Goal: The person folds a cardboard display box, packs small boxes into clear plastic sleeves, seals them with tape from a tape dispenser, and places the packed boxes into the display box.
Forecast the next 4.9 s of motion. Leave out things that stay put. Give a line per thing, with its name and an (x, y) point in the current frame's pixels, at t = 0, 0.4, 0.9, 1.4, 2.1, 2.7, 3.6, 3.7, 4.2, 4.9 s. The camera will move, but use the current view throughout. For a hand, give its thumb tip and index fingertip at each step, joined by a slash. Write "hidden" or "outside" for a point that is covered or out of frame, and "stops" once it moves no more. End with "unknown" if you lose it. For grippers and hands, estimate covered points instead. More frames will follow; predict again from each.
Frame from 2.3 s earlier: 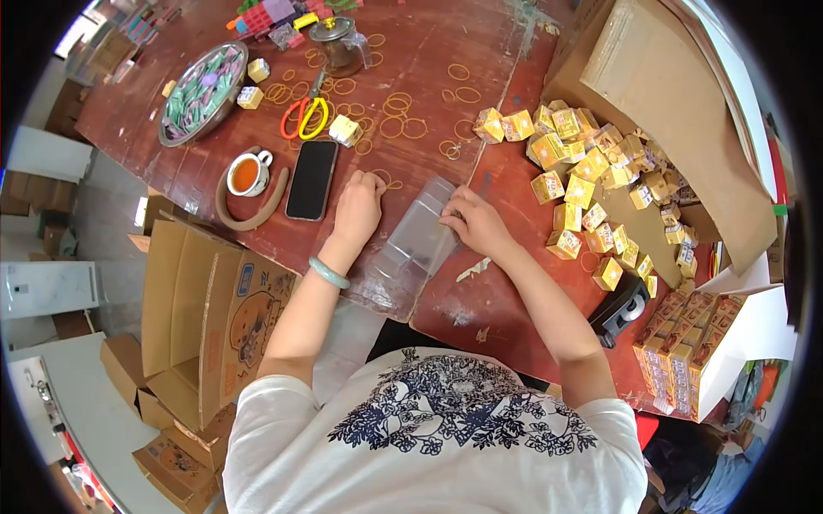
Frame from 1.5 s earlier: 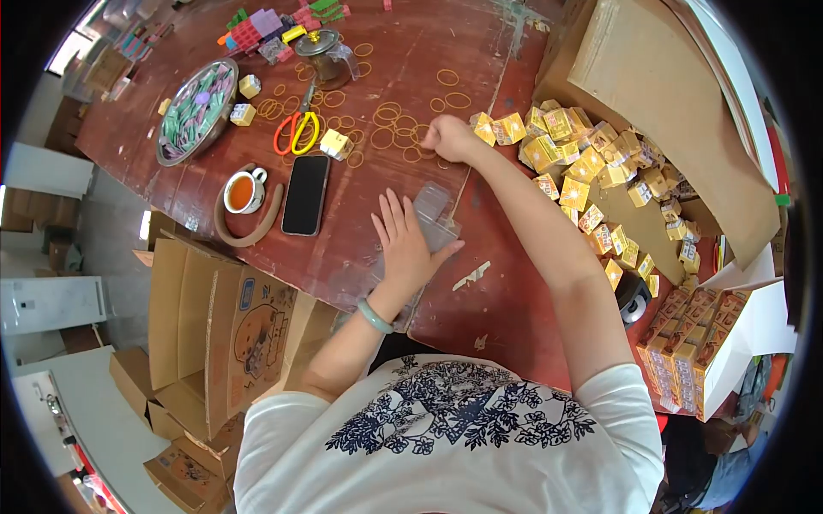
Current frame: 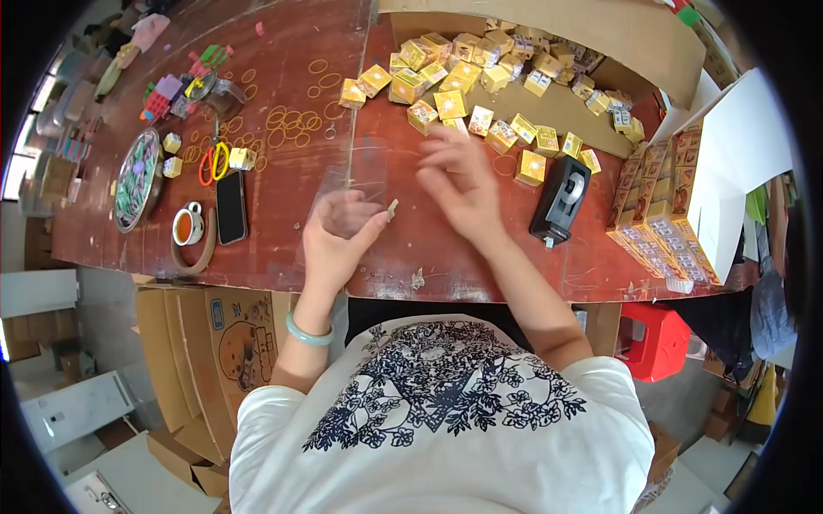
clear plastic sleeve: (351, 190) (397, 249) (394, 199) (413, 201) (432, 201) (462, 207) (478, 228) (494, 229) (507, 239) (521, 251)
small yellow box: hidden (457, 187) (453, 187) (433, 158) (448, 185) (469, 204) (480, 228) (495, 228) (510, 234) (527, 241)
black tape dispenser: (561, 199) (561, 199) (561, 199) (561, 199) (561, 199) (561, 199) (561, 199) (561, 199) (561, 199) (577, 205)
left hand: (381, 219)/(359, 197) (399, 252)/(405, 241) (413, 219)/(383, 187) (432, 221)/(397, 184) (447, 220)/(413, 175) (480, 228)/(452, 180) (498, 244)/(466, 188) (509, 247)/(480, 191) (544, 267)/(545, 256) (530, 259)/(534, 253)
right hand: (422, 176)/(418, 156) (459, 216)/(464, 194) (458, 187)/(475, 165) (452, 180)/(463, 134) (467, 205)/(453, 171) (504, 193)/(498, 168) (494, 223)/(486, 207) (510, 225)/(506, 214) (601, 247)/(599, 244) (560, 238)/(554, 234)

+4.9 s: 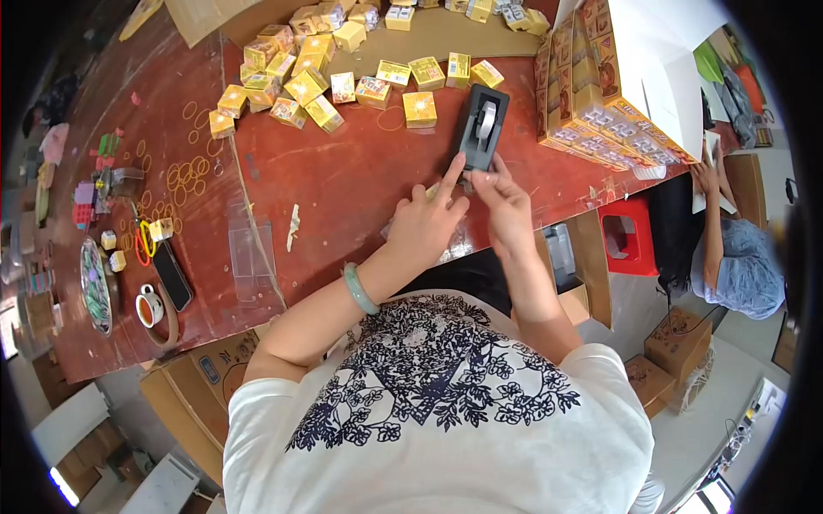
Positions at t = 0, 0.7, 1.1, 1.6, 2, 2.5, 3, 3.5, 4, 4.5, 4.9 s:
clear plastic sleeve: (435, 206) (424, 241) (437, 209) (403, 200) (400, 241) (366, 163) (334, 182) (299, 168) (312, 156) (325, 163) (342, 173)
small yellow box: (435, 193) (447, 224) (446, 209) (379, 193) (388, 240) (361, 181) (338, 211) (298, 178) (309, 167) (329, 182) hidden
small yellow and white box: hidden hidden hidden hidden hidden hidden hidden (330, 42) (277, 97) (313, 148) (341, 165)
small yellow box: (427, 72) (427, 72) (427, 72) (427, 72) (427, 72) (421, 52) (439, 82) stops
black tape dispenser: (481, 130) (463, 135) stops
left hand: (449, 210)/(450, 202) (467, 255)/(458, 206) (470, 236)/(458, 175) (406, 210)/(356, 149) (419, 247)/(393, 185) (398, 192)/(343, 161) (378, 210)/(328, 180) (333, 174)/(283, 153) (352, 164)/(274, 135) (365, 168)/(276, 132) (375, 169)/(299, 140)
right hand: (474, 174)/(466, 172) (484, 204)/(467, 181) (467, 198)/(452, 156) (447, 196)/(446, 188) (409, 192)/(413, 201) (423, 70)/(428, 55) (384, 41)/(394, 34) (334, 58)/(329, 25) (307, 118)/(278, 72) (323, 130)/(302, 113) (359, 122)/(334, 115)

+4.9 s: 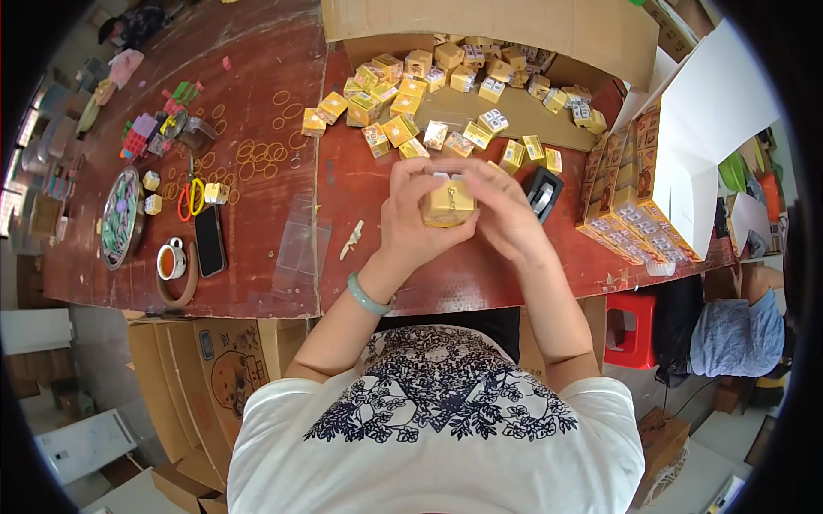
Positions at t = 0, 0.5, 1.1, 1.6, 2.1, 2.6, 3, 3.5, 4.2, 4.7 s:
clear plastic sleeve: (447, 203) (447, 210) (462, 224) (490, 219) (490, 225) hidden hidden hidden (526, 267) (525, 282)
small yellow and white box: (449, 197) (447, 210) (463, 222) (491, 217) (491, 221) hidden hidden hidden (534, 265) (542, 274)
black tape dispenser: (540, 195) (540, 195) (540, 195) (540, 195) (540, 195) (540, 195) (568, 223) (553, 224) (548, 217) (548, 217)
left hand: (464, 210)/(429, 164) (472, 227)/(423, 175) (491, 243)/(459, 188) (506, 232)/(488, 198) (503, 240)/(492, 216) (513, 284)/(515, 275) (497, 282)/(501, 277) (499, 281)/(503, 274) (543, 298)/(546, 249) (556, 276)/(569, 229)
right hand: (478, 169)/(457, 157) (453, 211)/(447, 189) (472, 229)/(468, 216) (522, 217)/(525, 211) (523, 224)/(528, 216) (534, 235)/(530, 235) (537, 243)/(530, 244) (523, 266)/(520, 266) (559, 272)/(556, 238) (569, 258)/(581, 226)

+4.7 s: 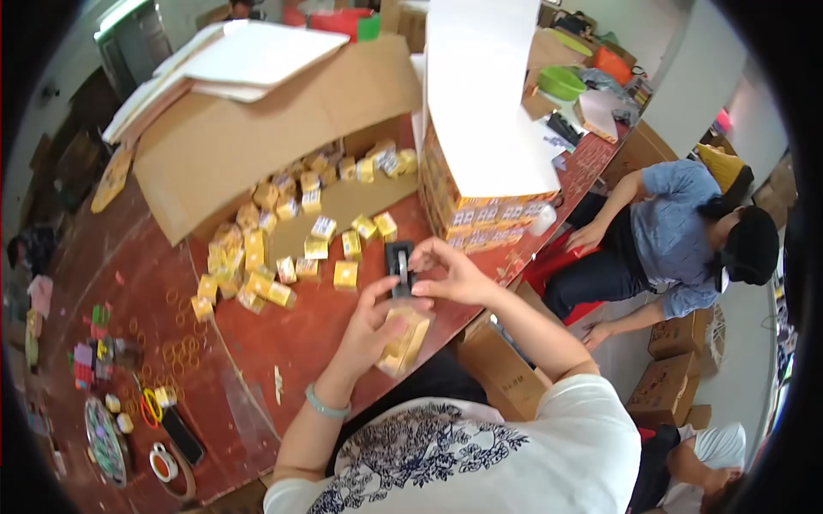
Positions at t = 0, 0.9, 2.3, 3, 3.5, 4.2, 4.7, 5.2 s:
clear plastic sleeve: (403, 339) (506, 128) hidden (508, 127) stops
clear plastic sleeve: (244, 405) (244, 405) (220, 386) (280, 337) (270, 359) (279, 360) (283, 372) (307, 360)
small yellow box: (395, 356) (500, 133) hidden (505, 136) stops
small yellow and white box: (409, 325) (509, 120) hidden (511, 118) stops
small yellow box: (345, 275) (345, 275) (345, 275) (335, 281) (328, 285) (315, 362) (300, 333) (299, 351)
left hand: (406, 324)/(399, 281) (392, 324)/(389, 298) (261, 408)/(231, 404) (319, 365)/(282, 339) (296, 368)/(256, 348) (301, 372)/(263, 350) (301, 382)/(262, 361) (326, 368)/(283, 346)
right hand: (416, 300)/(409, 270) (501, 125)/(525, 106) (230, 406)/(224, 391) (319, 290)/(312, 274) (334, 291)/(333, 266) (351, 347)/(338, 325) (310, 363)/(298, 327) (314, 360)/(292, 346)

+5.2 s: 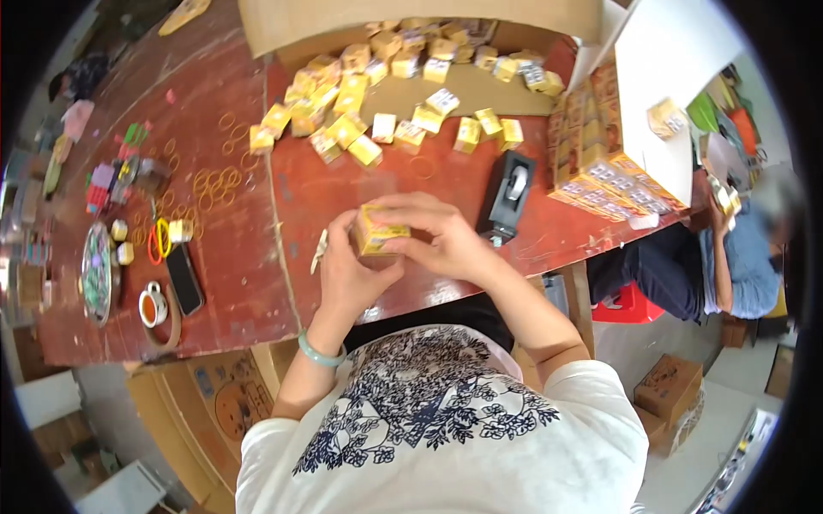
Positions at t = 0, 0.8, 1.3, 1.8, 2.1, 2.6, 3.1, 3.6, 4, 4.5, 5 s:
clear plastic sleeve: (374, 239) (395, 243) (412, 249) hidden hidden hidden (466, 277) (485, 267) (470, 238) (442, 245) (387, 208)
small yellow box: (382, 229) (395, 242) (412, 249) hidden hidden hidden (486, 264) (496, 263) (457, 216) (437, 263) (384, 234)
left hand: (396, 258)/(358, 214) (424, 257)/(379, 211) (442, 263)/(399, 206) (491, 259)/(488, 249) (492, 270)/(487, 262) (485, 269)/(482, 260) (500, 284)/(493, 251) (503, 288)/(497, 228) (473, 230)/(455, 173) (449, 275)/(438, 223) (411, 241)/(379, 197)
right hand: (394, 246)/(377, 219) (400, 235)/(386, 214) (423, 245)/(412, 229) (518, 223)/(525, 220) (505, 222)/(507, 221) (496, 243)/(495, 244) (541, 260)/(539, 250) (511, 261)/(501, 220) (515, 234)/(500, 210) (441, 211)/(443, 236) (442, 114)/(442, 99)

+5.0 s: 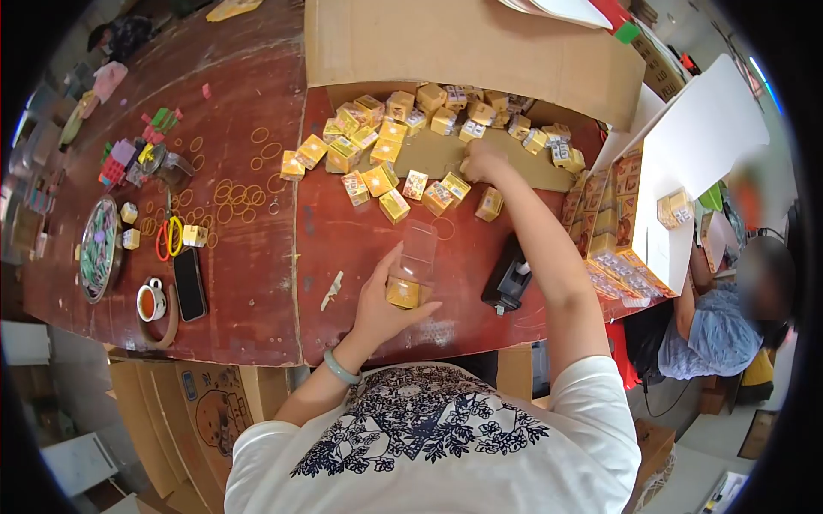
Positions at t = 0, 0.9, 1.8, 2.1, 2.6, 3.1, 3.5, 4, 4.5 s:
clear plastic sleeve: (410, 267) (441, 291) (456, 274) (452, 281) (451, 274) (441, 300) (440, 298) (478, 319) hidden
small yellow box: (404, 292) (437, 299) (443, 301) (442, 306) (441, 302) hidden hidden hidden hidden
small yellow and white box: (468, 167) (466, 281) (454, 281) (451, 287) (451, 281) (441, 299) (440, 299) (478, 320) hidden
left hand: (427, 302)/(405, 256) (458, 311)/(442, 259) (468, 303)/(436, 246) (465, 302)/(434, 250) (469, 297)/(433, 254) (464, 309)/(430, 278) (464, 306)/(428, 264) (481, 333)/(485, 313) (480, 331)/(484, 323)
right hand: (471, 179)/(472, 163) (496, 292)/(462, 261) (477, 295)/(482, 287) (466, 302)/(467, 290) (488, 275)/(483, 256) (451, 301)/(446, 276) (453, 303)/(444, 286) (525, 305)/(521, 298) (516, 295)/(511, 296)

